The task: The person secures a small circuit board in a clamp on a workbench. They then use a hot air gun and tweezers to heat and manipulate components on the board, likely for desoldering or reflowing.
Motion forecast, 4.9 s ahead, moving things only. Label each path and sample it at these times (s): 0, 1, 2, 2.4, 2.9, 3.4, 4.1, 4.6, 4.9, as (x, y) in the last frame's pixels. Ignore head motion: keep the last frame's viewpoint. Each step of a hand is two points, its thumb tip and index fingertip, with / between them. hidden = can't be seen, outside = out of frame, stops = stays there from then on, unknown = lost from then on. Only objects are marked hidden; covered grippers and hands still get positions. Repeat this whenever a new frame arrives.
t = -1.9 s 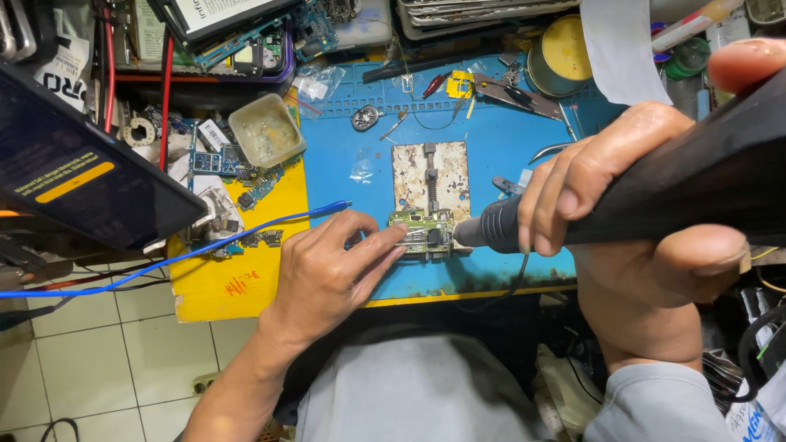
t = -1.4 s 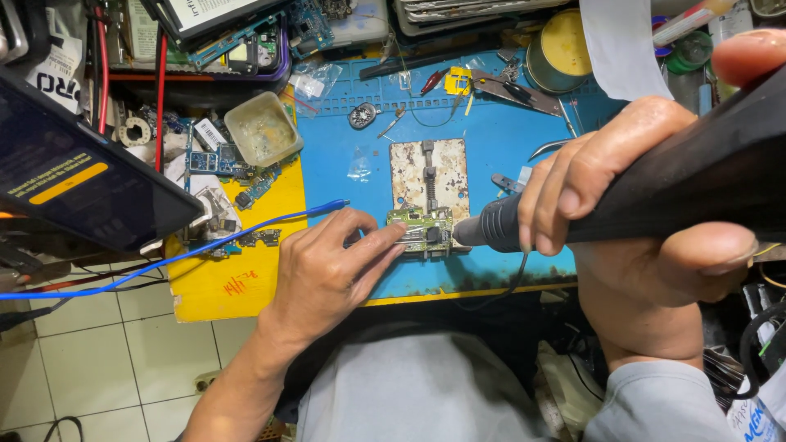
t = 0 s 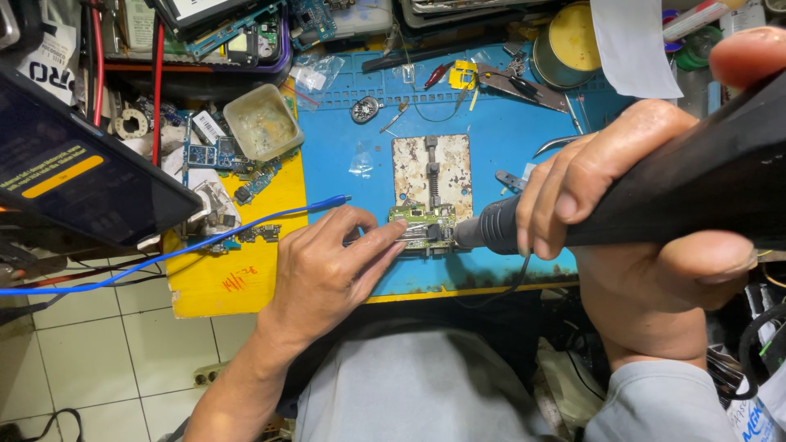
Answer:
black hot air gun: (651, 193) (647, 189) (651, 194) (648, 193) (645, 194) (637, 196) stops
metal tweezers: (409, 232) (412, 232) (424, 235) stops
left hand: (402, 239)/(402, 227) (405, 239)/(405, 228) (420, 239)/(417, 229) stops
right hand: (719, 262)/(580, 200) (725, 254)/(586, 199) (730, 249)/(603, 200) (732, 256)/(607, 195) (722, 252)/(606, 197) (716, 260)/(597, 205) (693, 260)/(585, 208) (697, 262)/(586, 207) (707, 272)/(593, 207)

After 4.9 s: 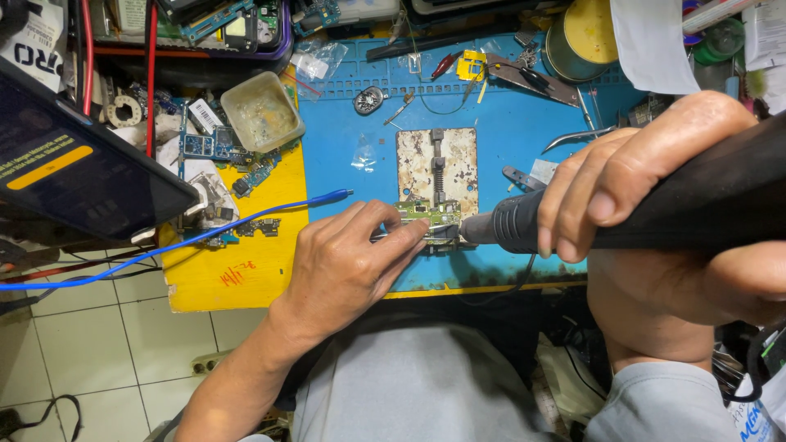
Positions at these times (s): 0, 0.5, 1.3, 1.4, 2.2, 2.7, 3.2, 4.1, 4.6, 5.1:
black hot air gun: (666, 206) (663, 204) (662, 206) (662, 206) (657, 205) (647, 204) (640, 202) (671, 201) stops
right hand: (765, 298)/(613, 211) (759, 290)/(612, 207) (756, 294)/(609, 212) (755, 289)/(610, 211) (749, 293)/(607, 208) (734, 289)/(589, 209) (722, 281)/(579, 206) (755, 261)/(642, 185) (760, 266)/(643, 185) (761, 272)/(642, 192)

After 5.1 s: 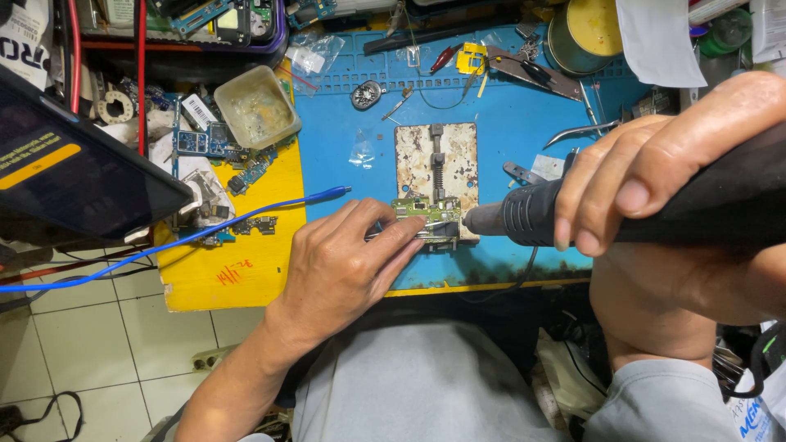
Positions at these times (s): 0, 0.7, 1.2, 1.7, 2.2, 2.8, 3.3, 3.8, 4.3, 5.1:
black hot air gun: (678, 205) (674, 204) (672, 205) (673, 218) (667, 224) (671, 217) (668, 217) stops
right hand: (781, 280)/(649, 190) (782, 292)/(651, 193) (760, 275)/(649, 194) (607, 248)/(640, 208) (760, 317)/(618, 225) (747, 298)/(625, 215) (748, 298)/(622, 213) (736, 292)/(624, 213) (746, 299)/(625, 213) (746, 300)/(624, 212)

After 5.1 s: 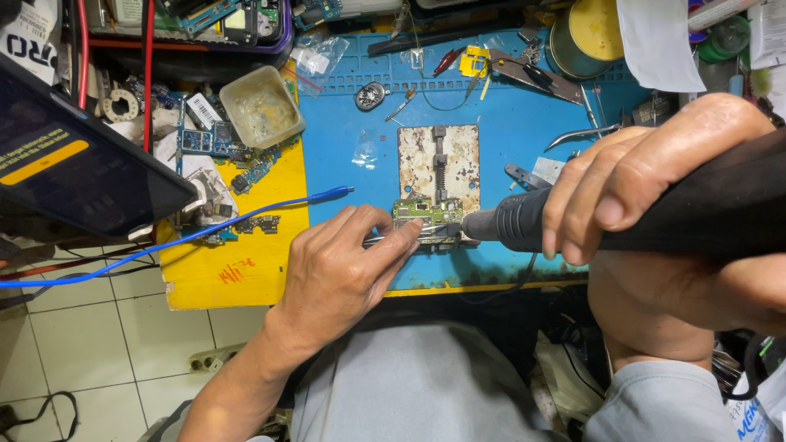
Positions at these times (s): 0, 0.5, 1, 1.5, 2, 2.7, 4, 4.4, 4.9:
black hot air gun: (667, 212) (668, 210) (677, 243) (677, 238) (672, 234) (672, 233) (667, 230) (657, 229) (673, 225)
left hand: (414, 239)/(415, 226) (418, 238)/(420, 227) (415, 239)/(423, 228) (419, 238)/(425, 228) (419, 239)/(425, 227) (420, 238)/(425, 231) (404, 242)/(401, 233) (411, 246)/(414, 234) (415, 246)/(418, 238)
right hand: (748, 292)/(626, 211) (680, 257)/(631, 207) (718, 316)/(642, 244) (678, 284)/(626, 245) (703, 295)/(624, 234) (609, 252)/(626, 230) (652, 270)/(620, 226) (737, 321)/(613, 223) (662, 246)/(640, 213)

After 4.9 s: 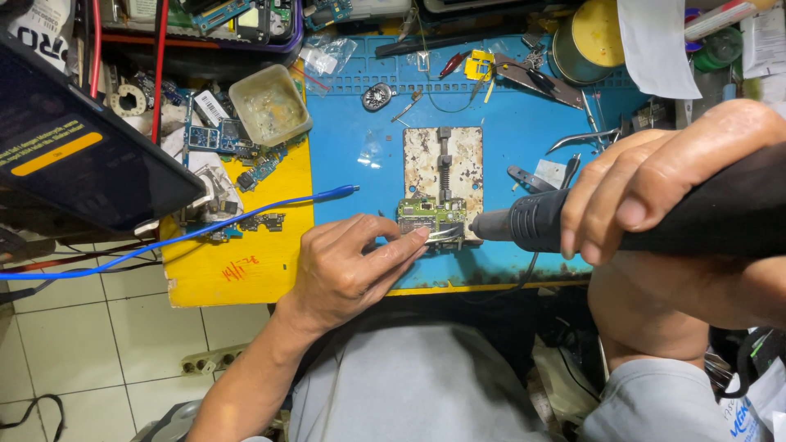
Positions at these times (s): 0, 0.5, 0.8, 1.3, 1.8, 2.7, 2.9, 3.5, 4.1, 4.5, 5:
right hand: (672, 238)/(649, 208) (625, 237)/(631, 212) (611, 234)/(631, 211) (699, 272)/(626, 216) (632, 238)/(638, 210) (639, 231)/(637, 211) (620, 237)/(636, 209) (622, 231)/(636, 212) (664, 249)/(633, 218) (617, 240)/(626, 219) (606, 236)/(634, 213)

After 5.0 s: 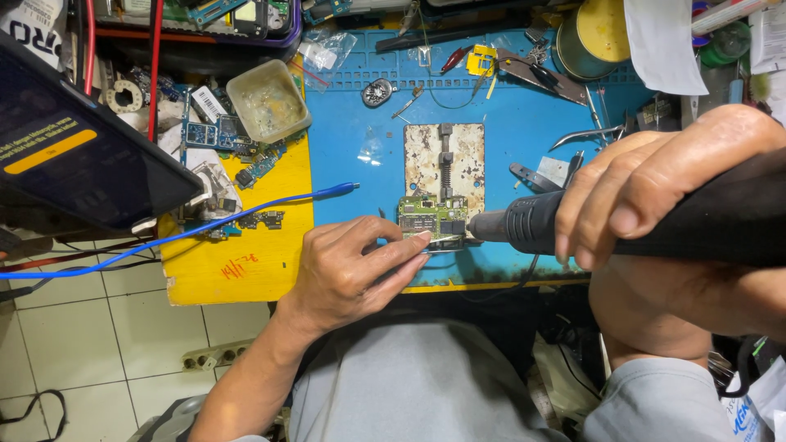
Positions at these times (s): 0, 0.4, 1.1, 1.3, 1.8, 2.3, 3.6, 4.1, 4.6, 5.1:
black hot air gun: (678, 222) (661, 243) (664, 246) (670, 242) (686, 244) (680, 241) (665, 234) stops
left hand: (425, 250)/(426, 239) (419, 244)/(419, 232) (419, 247)/(419, 234) (420, 248)/(422, 235) (420, 244)/(419, 232) (420, 241)/(423, 231) (418, 236)/(422, 230) stops
right hand: (611, 238)/(640, 215) (706, 349)/(583, 245) (674, 334)/(579, 240) (695, 340)/(584, 238) outside/(615, 235) (783, 359)/(610, 234) (768, 351)/(604, 231) (761, 347)/(603, 231) (755, 343)/(595, 231) (766, 347)/(599, 231)

